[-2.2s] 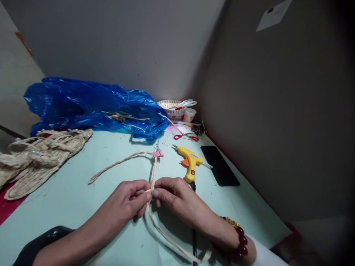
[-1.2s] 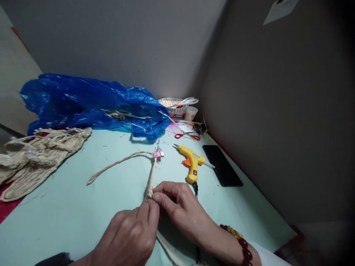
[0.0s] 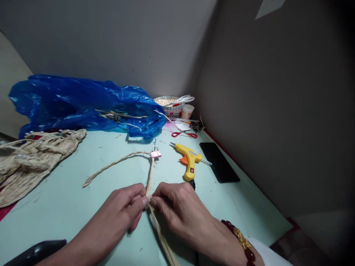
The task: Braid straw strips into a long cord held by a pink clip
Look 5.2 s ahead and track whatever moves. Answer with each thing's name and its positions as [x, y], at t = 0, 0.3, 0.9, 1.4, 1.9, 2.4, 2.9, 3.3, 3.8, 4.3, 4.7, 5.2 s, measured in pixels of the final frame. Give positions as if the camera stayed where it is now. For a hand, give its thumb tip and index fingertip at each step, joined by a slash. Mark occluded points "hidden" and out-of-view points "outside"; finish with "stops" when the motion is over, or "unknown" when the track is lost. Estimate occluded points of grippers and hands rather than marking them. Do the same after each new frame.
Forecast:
braided straw cord: [151, 173] [150, 173] [147, 172] [148, 173] [149, 172] [136, 176] [149, 163] [155, 162] [152, 159] [150, 156] [136, 145] [143, 146]
pink binder clip: [156, 154] [156, 154] [156, 154] [156, 154] [156, 154] [156, 154] [156, 154] [156, 154] [156, 154] [156, 154] [156, 146] [151, 149]
left hand: [152, 196]/[140, 212] [152, 198]/[143, 215] [154, 197]/[143, 210] [146, 199]/[144, 218] [147, 203]/[142, 230] [148, 210]/[150, 222] [145, 182]/[147, 187] [157, 183]/[163, 180] [159, 184]/[157, 187] [149, 171]/[139, 183] [136, 155]/[131, 167] [139, 155]/[140, 166]
right hand: [155, 199]/[156, 210] [150, 209]/[151, 221] [144, 207]/[145, 200] [148, 198]/[150, 216] [153, 201]/[156, 217] [153, 199]/[143, 206] [152, 183]/[144, 186] [153, 186]/[143, 200] [154, 186]/[144, 184] [167, 147]/[166, 146] [154, 139]/[158, 141] [153, 147]/[153, 148]

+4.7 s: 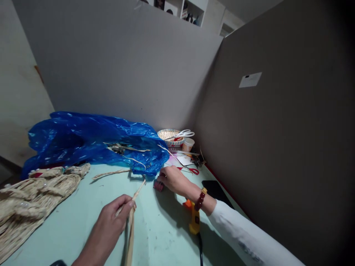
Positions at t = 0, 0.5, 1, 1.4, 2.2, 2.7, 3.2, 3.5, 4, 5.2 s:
braided straw cord: [140, 188] [147, 190] [148, 191] [146, 188] [150, 187] [151, 190] [152, 188] [153, 189] [154, 189] [150, 194]
pink binder clip: [159, 185] [154, 191] [153, 190] [155, 184] [156, 189] [156, 190] [158, 188] [160, 189] [158, 191] [155, 190]
left hand: [140, 201]/[133, 215] [143, 203]/[142, 215] [145, 201]/[143, 214] [144, 194]/[142, 205] [148, 190]/[148, 199] [148, 193]/[147, 205] [148, 191]/[149, 201] [146, 193]/[149, 203] [145, 195]/[149, 204] [143, 194]/[148, 204]
right hand: [157, 177]/[161, 180] [156, 190]/[156, 190] [152, 189]/[157, 192] [158, 190]/[158, 186] [159, 194]/[158, 190] [161, 193]/[158, 191] [163, 191]/[161, 189] [164, 193]/[164, 190] [162, 195]/[160, 192] [162, 194]/[156, 194]

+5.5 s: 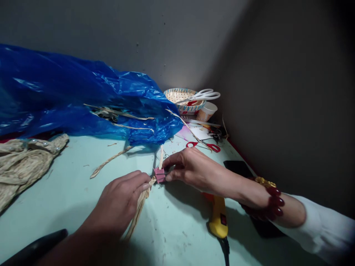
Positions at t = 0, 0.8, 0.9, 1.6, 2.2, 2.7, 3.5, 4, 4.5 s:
braided straw cord: [153, 180] [152, 198] [152, 198] [158, 197] [159, 198] [159, 199] [157, 199] [156, 194] [156, 194]
pink binder clip: [160, 175] [160, 183] stops
left hand: [149, 182]/[150, 195] [155, 206]/[153, 212] [154, 208]/[152, 215] [159, 205]/[155, 222] [163, 210]/[158, 223] [161, 210]/[160, 221] [158, 215]/[149, 247] unknown
right hand: [168, 177]/[162, 179] [150, 216]/[152, 221] [154, 214]/[152, 222] [164, 211]/[168, 226] [163, 237]/[156, 233] [160, 214]/[167, 225] [156, 208]/[162, 215] [159, 207]/[156, 210] [156, 203]/[157, 210]

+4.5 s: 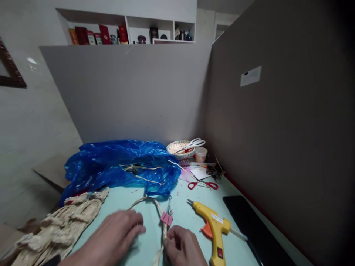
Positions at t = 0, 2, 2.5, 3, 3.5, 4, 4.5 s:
flat straw strip: [143, 167] [143, 167] [141, 167] [146, 188] [124, 252] outside outside
left hand: [142, 221]/[139, 230] [149, 173]/[149, 168] [149, 171]/[149, 166] [148, 195]/[159, 191] [143, 214]/[141, 233] [153, 240]/[152, 249] [148, 226]/[143, 236]

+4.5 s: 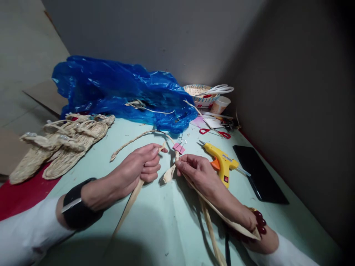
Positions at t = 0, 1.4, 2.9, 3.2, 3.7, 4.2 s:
flat straw strip: [135, 194] [151, 189] [192, 185] [194, 194] [192, 193] [189, 199]
left hand: [161, 150]/[157, 156] [173, 168]/[169, 170] [181, 164]/[174, 163] [178, 167]/[172, 170] [181, 163]/[174, 167] [177, 166]/[172, 170]
right hand: [174, 160]/[178, 174] [176, 162]/[176, 171] [177, 160]/[179, 169] [180, 164]/[178, 171] [181, 163]/[179, 171] [180, 166]/[178, 172]

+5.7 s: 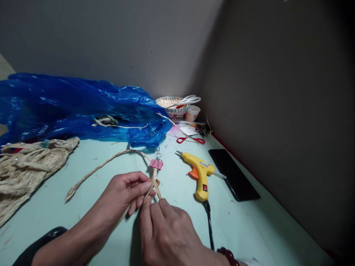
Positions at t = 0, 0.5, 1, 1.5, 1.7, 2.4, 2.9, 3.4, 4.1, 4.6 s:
flat straw strip: [125, 214] [115, 223] [151, 221] [157, 222] [151, 190] [124, 231] [115, 229] [119, 229] [114, 248] [114, 242]
left hand: [157, 182]/[154, 190] [154, 184]/[154, 186] [153, 184]/[146, 176] [147, 187]/[142, 203] [143, 198]/[150, 205] [146, 196]/[150, 189] [158, 183]/[154, 188] [157, 183]/[154, 185] [156, 188]/[149, 193] [154, 185]/[151, 193]
right hand: [146, 221]/[140, 204] [152, 183]/[152, 185] [150, 181]/[150, 197] [153, 182]/[152, 195] [153, 182]/[156, 198] [153, 183]/[150, 197] [155, 185]/[153, 202] [154, 184]/[145, 196] [157, 188]/[164, 204] [150, 217]/[145, 214]

